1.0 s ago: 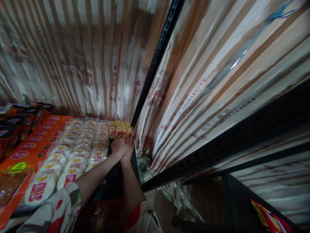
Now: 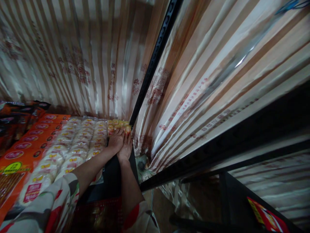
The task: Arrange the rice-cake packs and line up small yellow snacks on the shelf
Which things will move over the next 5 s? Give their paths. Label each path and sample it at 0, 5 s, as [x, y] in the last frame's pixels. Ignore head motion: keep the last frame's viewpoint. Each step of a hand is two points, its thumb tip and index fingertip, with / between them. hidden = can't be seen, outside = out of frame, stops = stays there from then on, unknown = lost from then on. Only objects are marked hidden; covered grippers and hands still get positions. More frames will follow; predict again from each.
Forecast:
small yellow snack packet: [128, 129] [126, 136]
right hand: [123, 143]/[126, 134] [95, 232]/outside

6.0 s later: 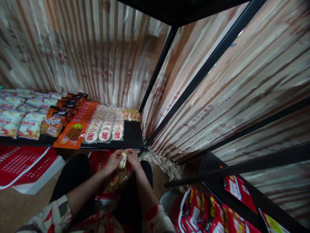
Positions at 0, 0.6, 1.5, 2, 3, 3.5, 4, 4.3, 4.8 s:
small yellow snack packet: [123, 161] [124, 153] [125, 147] [125, 145] [128, 139] [129, 136] [130, 134] [131, 134] [133, 131]
left hand: [123, 156]/[123, 152] [122, 153]/[122, 147] [122, 142]/[121, 138] [125, 139]/[124, 136] [127, 137]/[127, 133] [127, 133]/[128, 129] [130, 131]/[131, 128] stops
right hand: [126, 150]/[124, 152] [129, 148]/[127, 149] [128, 150]/[130, 147] [126, 150]/[127, 142] [129, 143]/[129, 139] [131, 138]/[131, 136] [132, 137]/[133, 135] stops

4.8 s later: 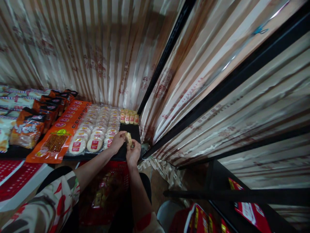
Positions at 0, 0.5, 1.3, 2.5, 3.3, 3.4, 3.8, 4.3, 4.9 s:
small yellow snack packet: [129, 139] [130, 140] [130, 139] [127, 123] [124, 121] stops
left hand: [126, 136]/[127, 133] [127, 136]/[127, 133] [128, 141]/[128, 136] [125, 136]/[126, 128] stops
right hand: [130, 145]/[130, 141] [132, 145]/[132, 139] [133, 141]/[138, 138] [128, 127]/[129, 123] [126, 123]/[127, 120] [126, 123]/[126, 122] [126, 125]/[125, 125] stops

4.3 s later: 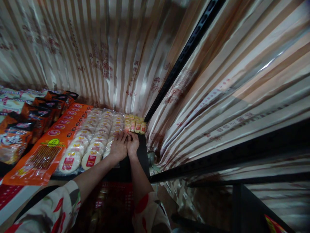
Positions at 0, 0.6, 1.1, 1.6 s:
left hand: [127, 146]/[129, 137] [127, 147]/[129, 137] [128, 147]/[129, 140] [126, 167]/[131, 153]
right hand: [130, 136]/[128, 134] [130, 136]/[127, 133] [132, 139]/[129, 136] [133, 157]/[129, 152]

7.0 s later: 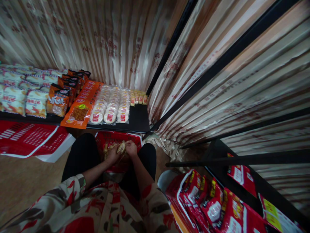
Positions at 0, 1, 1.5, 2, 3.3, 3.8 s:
small yellow snack packet: [121, 148] [124, 148] [123, 145] [124, 145] [131, 138] [132, 134]
left hand: [120, 151]/[121, 146] [122, 152]/[124, 145] [122, 145]/[124, 141] [122, 139]/[124, 138] [130, 133]/[128, 135] [130, 137]/[129, 136]

